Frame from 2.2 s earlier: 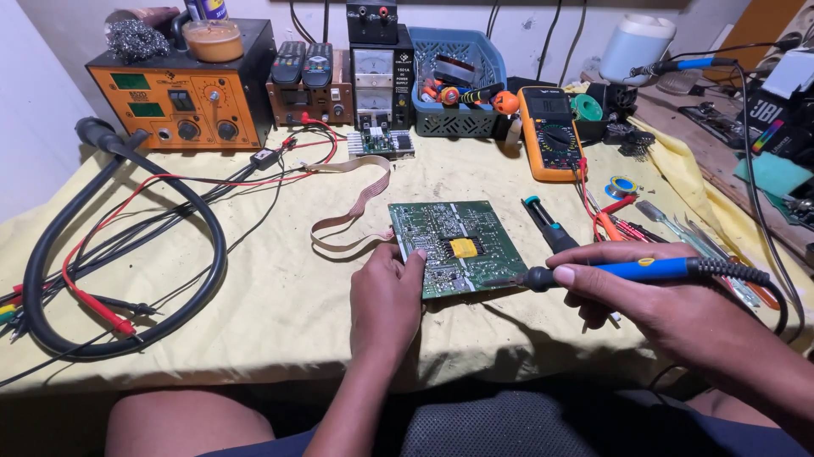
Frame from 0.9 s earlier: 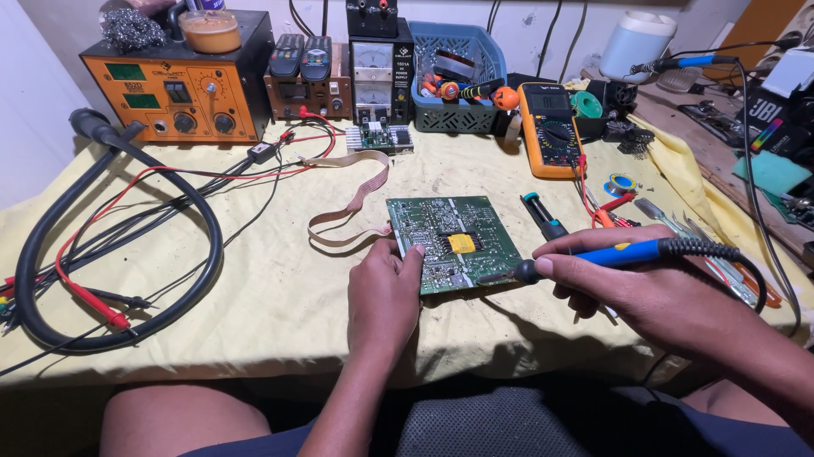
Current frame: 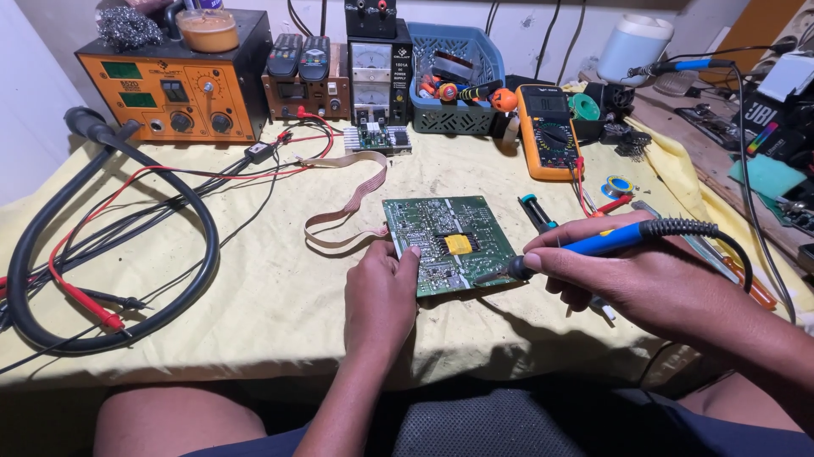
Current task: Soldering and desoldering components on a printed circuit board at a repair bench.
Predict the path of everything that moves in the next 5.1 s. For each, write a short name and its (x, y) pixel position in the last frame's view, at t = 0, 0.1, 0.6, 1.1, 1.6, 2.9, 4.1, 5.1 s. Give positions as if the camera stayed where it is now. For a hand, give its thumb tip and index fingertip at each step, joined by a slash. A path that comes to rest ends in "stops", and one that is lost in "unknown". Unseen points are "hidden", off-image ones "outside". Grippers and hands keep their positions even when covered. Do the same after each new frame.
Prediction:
blue soldering iron: (584, 248) (583, 247) (581, 246) (595, 194) (586, 215) (576, 216) (546, 192) (541, 189)
right hand: (526, 256)/(521, 279) (526, 254)/(521, 276) (526, 254)/(521, 277) (547, 197)/(550, 223) (539, 217)/(539, 244) (528, 219)/(536, 245) (503, 213)/(514, 235) (498, 210)/(516, 232)

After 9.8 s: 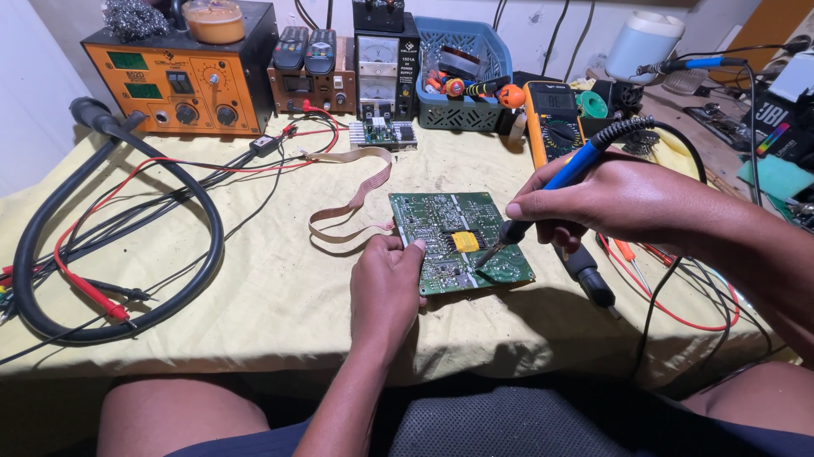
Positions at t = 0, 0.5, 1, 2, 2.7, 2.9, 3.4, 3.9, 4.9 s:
blue soldering iron: (553, 185) (554, 186) (553, 184) (555, 184) (577, 178) stops
left hand: (419, 239)/(413, 251) (419, 238)/(415, 251) (421, 238)/(415, 250) (421, 237)/(415, 252) (429, 222)/(423, 233) stops
right hand: (509, 213)/(514, 230) (510, 213)/(512, 230) (508, 209)/(514, 227) (510, 210)/(514, 229) (533, 198)/(537, 220) stops

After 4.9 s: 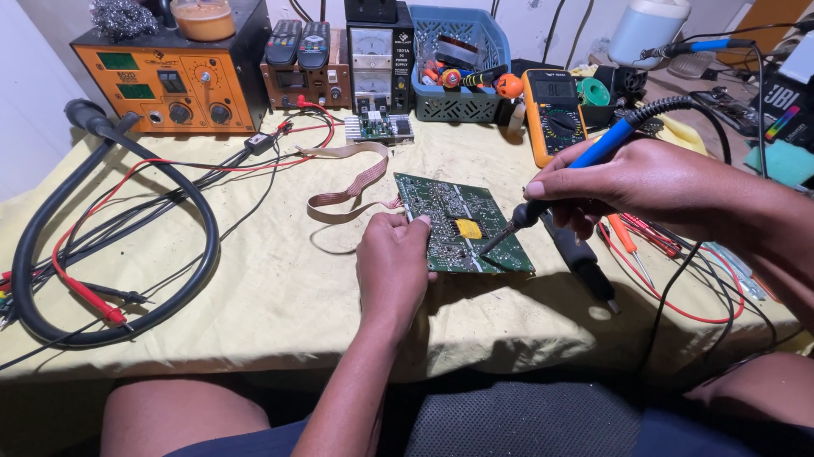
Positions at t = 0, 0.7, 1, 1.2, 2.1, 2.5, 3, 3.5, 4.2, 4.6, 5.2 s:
blue soldering iron: (575, 168) (578, 172) (582, 184) (611, 172) (598, 198) (598, 197) (586, 180) (572, 177) stops
left hand: (425, 215)/(418, 229) (424, 212)/(418, 225) (418, 222)/(411, 235) (416, 228)/(409, 246) (416, 228)/(414, 244) (417, 228)/(415, 243) (417, 228)/(414, 244) (418, 227)/(416, 236) stops
right hand: (531, 192)/(538, 212) (536, 193)/(535, 215) (538, 201)/(535, 222) (568, 176)/(569, 199) (549, 209)/(561, 234) (549, 207)/(564, 237) (541, 201)/(548, 222) (529, 203)/(537, 224) stops

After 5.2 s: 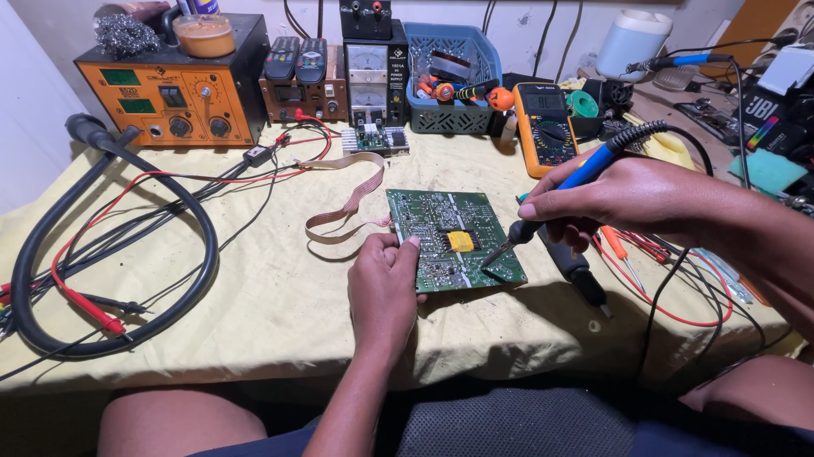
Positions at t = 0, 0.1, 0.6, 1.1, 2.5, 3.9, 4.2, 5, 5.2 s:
blue soldering iron: (565, 189) (565, 189) (566, 190) (566, 191) (569, 191) (615, 234) (616, 238) (622, 252) (621, 256)
right hand: (523, 214)/(530, 234) (524, 214)/(529, 233) (523, 215)/(532, 237) (523, 217)/(529, 239) (525, 214)/(531, 238) (569, 230)/(553, 242) (571, 233)/(554, 244) (579, 245)/(557, 249) (581, 249)/(560, 249)

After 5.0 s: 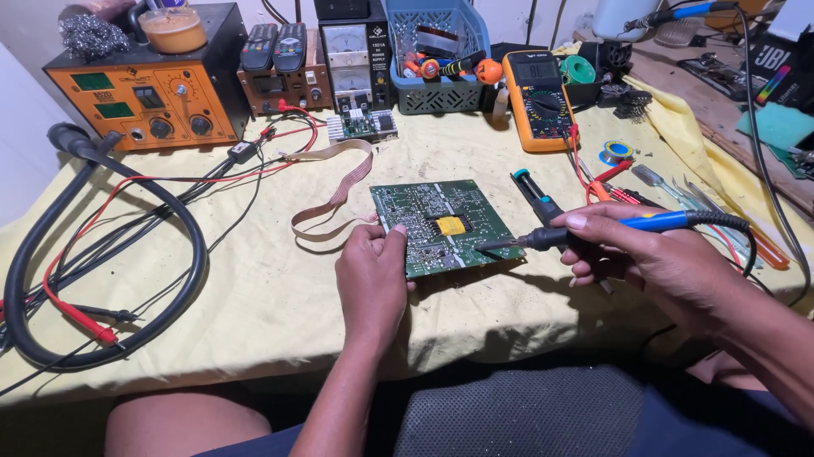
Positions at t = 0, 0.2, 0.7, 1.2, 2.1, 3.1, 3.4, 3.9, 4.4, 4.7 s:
blue soldering iron: (618, 227) (617, 232) (612, 238) (609, 243) (615, 260) (611, 274) (609, 276) (609, 275) (609, 252) (607, 238)
right hand: (572, 223)/(550, 227) (574, 226)/(553, 228) (564, 240)/(542, 234) (562, 243)/(541, 238) (584, 247)/(560, 241) (569, 261)/(551, 255) (568, 263)/(549, 257) (566, 266)/(548, 256) (559, 250)/(539, 245) (557, 239)/(542, 238)

